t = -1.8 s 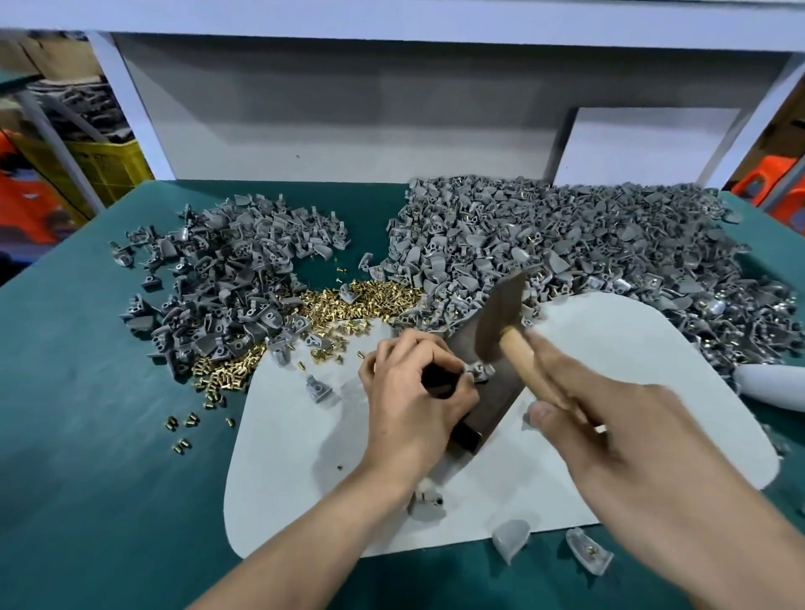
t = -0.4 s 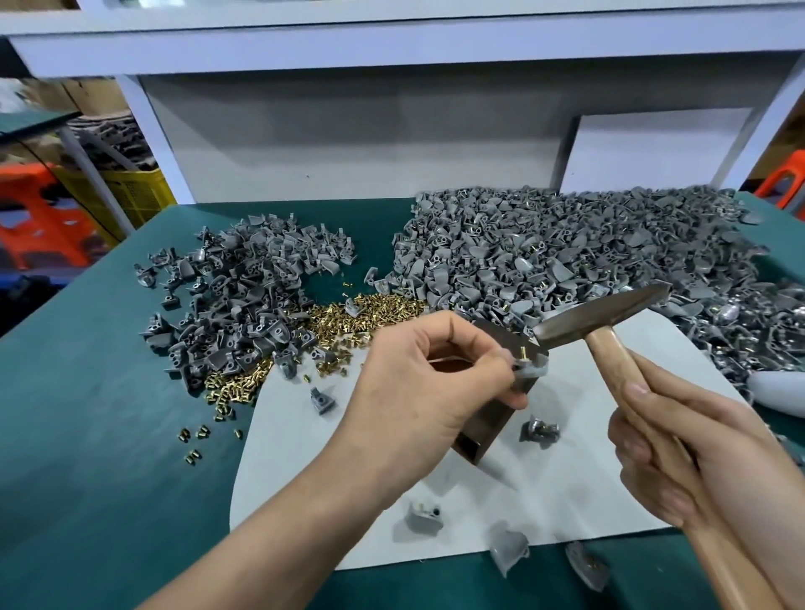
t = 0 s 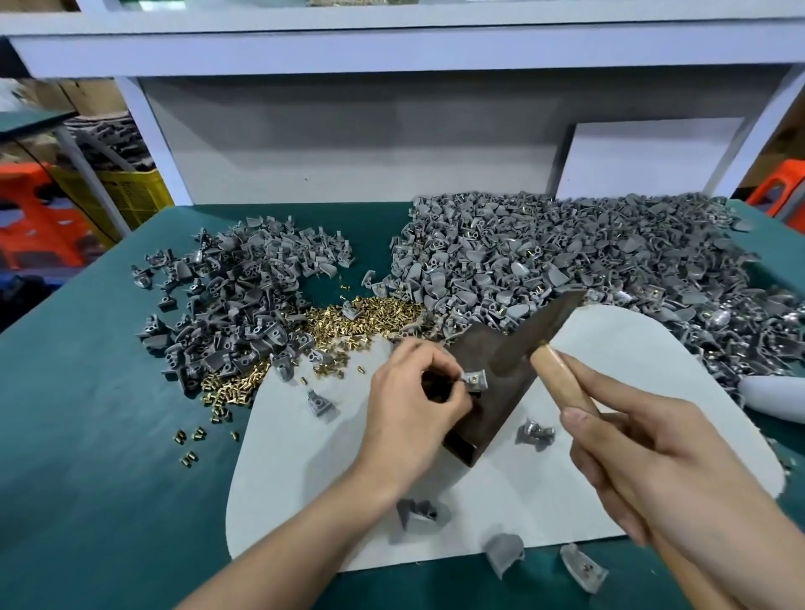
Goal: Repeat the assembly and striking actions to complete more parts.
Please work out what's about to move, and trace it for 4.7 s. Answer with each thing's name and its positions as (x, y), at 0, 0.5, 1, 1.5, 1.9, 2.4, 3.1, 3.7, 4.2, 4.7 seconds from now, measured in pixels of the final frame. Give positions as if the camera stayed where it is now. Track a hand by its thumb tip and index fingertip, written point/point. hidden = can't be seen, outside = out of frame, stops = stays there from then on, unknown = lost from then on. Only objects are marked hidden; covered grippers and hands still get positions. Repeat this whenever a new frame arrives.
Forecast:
wooden-handled hammer: (562, 384) (517, 359) (494, 386) (493, 347) (608, 390) (625, 403) (632, 399) (616, 398) (556, 399) (552, 377)
small grey plastic part: (474, 381) (480, 384) (477, 388) (479, 382) (519, 344) (587, 369) (521, 346) (476, 362) stops
small brass rivet: (475, 382) (481, 384) (480, 383) (479, 382) (511, 332) (579, 353) hidden hidden hidden hidden
left hand: (464, 387)/(468, 382) (473, 386)/(469, 381) (475, 386)/(471, 379) (477, 386)/(469, 383) (504, 352)/(505, 362) (582, 396)/(574, 387) (527, 349)/(527, 337) (481, 360)/(488, 344) (477, 362)/(477, 356) (476, 363)/(477, 356)
right hand: (553, 409)/(536, 349) (520, 393)/(483, 327) (506, 410)/(471, 345) (513, 385)/(492, 317) (613, 390)/(609, 384) (630, 403)/(614, 395) (641, 408)/(612, 398) (598, 408)/(574, 390) (538, 403)/(518, 352) (535, 384)/(504, 337)

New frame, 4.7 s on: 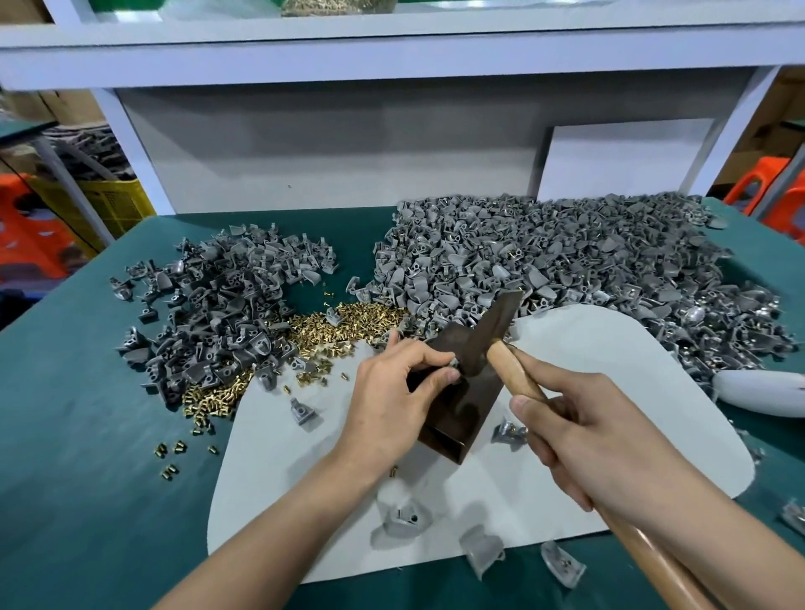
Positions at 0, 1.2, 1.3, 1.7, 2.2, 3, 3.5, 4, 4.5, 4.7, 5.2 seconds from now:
wooden-handled hammer: (519, 381) (509, 389) (522, 383) (607, 389) (615, 432) stops
small grey plastic part: (453, 366) (450, 372) (453, 376) (447, 380) (446, 379) (439, 376) (438, 376) (448, 383) stops
small brass rivet: hidden hidden hidden (474, 371) hidden hidden hidden (440, 371) (447, 381) (450, 386) (457, 396)
left hand: (456, 367)/(456, 360) (449, 380)/(453, 369) (452, 381)/(455, 367) (446, 379)/(451, 373) (442, 376)/(449, 359) (436, 369)/(434, 359) (436, 370)/(435, 362) (441, 372)/(443, 367) (463, 393)/(456, 361) (466, 399)/(458, 366) (460, 402)/(450, 347)
right hand: (512, 386)/(481, 341) (497, 390)/(473, 345) (506, 381)/(482, 338) (600, 402)/(588, 338) (469, 363)/(453, 337) (425, 349)/(423, 335) (430, 359)/(426, 354) (439, 376)/(445, 374) (457, 389)/(450, 391) (463, 402)/(462, 401) (457, 397)/(455, 394)

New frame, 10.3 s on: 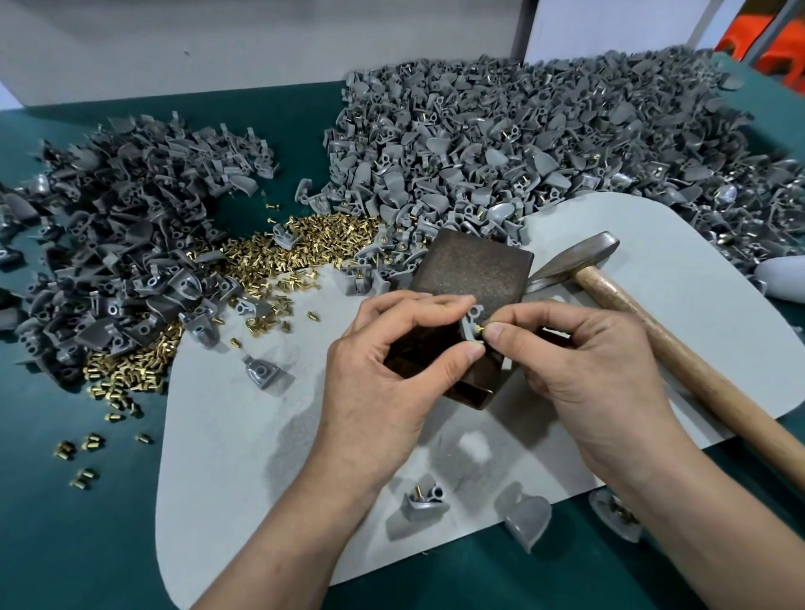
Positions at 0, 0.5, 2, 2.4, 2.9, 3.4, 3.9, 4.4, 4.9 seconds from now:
right hand: (478, 328)/(480, 330) (476, 331)/(479, 327) (484, 323)/(484, 331) (487, 318)/(487, 314) (475, 328)/(475, 319) (471, 328)/(475, 325) (470, 327)/(476, 317) stops

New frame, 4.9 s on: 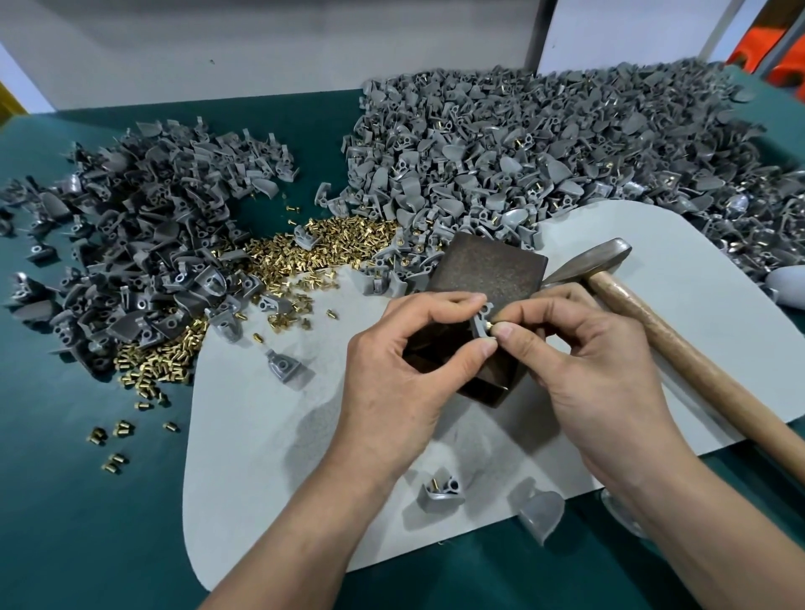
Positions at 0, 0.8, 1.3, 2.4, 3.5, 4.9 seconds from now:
wooden-handled hammer: (679, 353) (679, 353) (679, 353) (679, 353) (679, 353) (645, 315)
left hand: (497, 344)/(486, 308) (508, 344)/(486, 315) (505, 343)/(487, 309) (499, 347)/(487, 314) (499, 347)/(488, 316) (505, 348)/(483, 337)
right hand: (484, 331)/(487, 317) (487, 328)/(492, 325) (488, 326)/(491, 325) (488, 330)/(487, 324) (489, 337)/(480, 322) (611, 343)/(640, 299)

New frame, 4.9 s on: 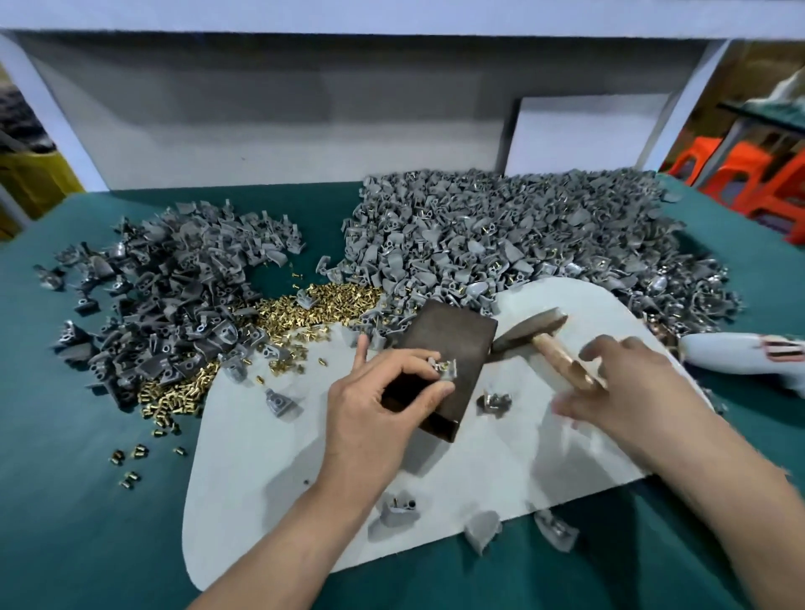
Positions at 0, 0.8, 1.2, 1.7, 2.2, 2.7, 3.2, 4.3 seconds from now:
wooden-handled hammer: (570, 367) (532, 355) (525, 338) (513, 373) (538, 338) (576, 410) (588, 417) (579, 383)
small grey plastic part: (444, 369) (441, 369) (439, 371) (439, 371) (439, 367) (544, 340) (596, 356) hidden
small brass rivet: (445, 367) (443, 368) (441, 370) (440, 370) (441, 365) (542, 325) (590, 339) hidden
left hand: (455, 389)/(440, 380) (431, 374)/(431, 371) (426, 377)/(432, 377) (429, 377)/(438, 375) (427, 372)/(433, 374) (540, 359)/(562, 360) (583, 373)/(597, 354) (438, 223)/(439, 176)
right hand: (552, 392)/(575, 356) (515, 359)/(521, 363) (509, 357)/(494, 333) (494, 369)/(480, 330) (525, 334)/(507, 331) (548, 368)/(551, 390) (557, 379)/(564, 399) (556, 383)/(543, 391)

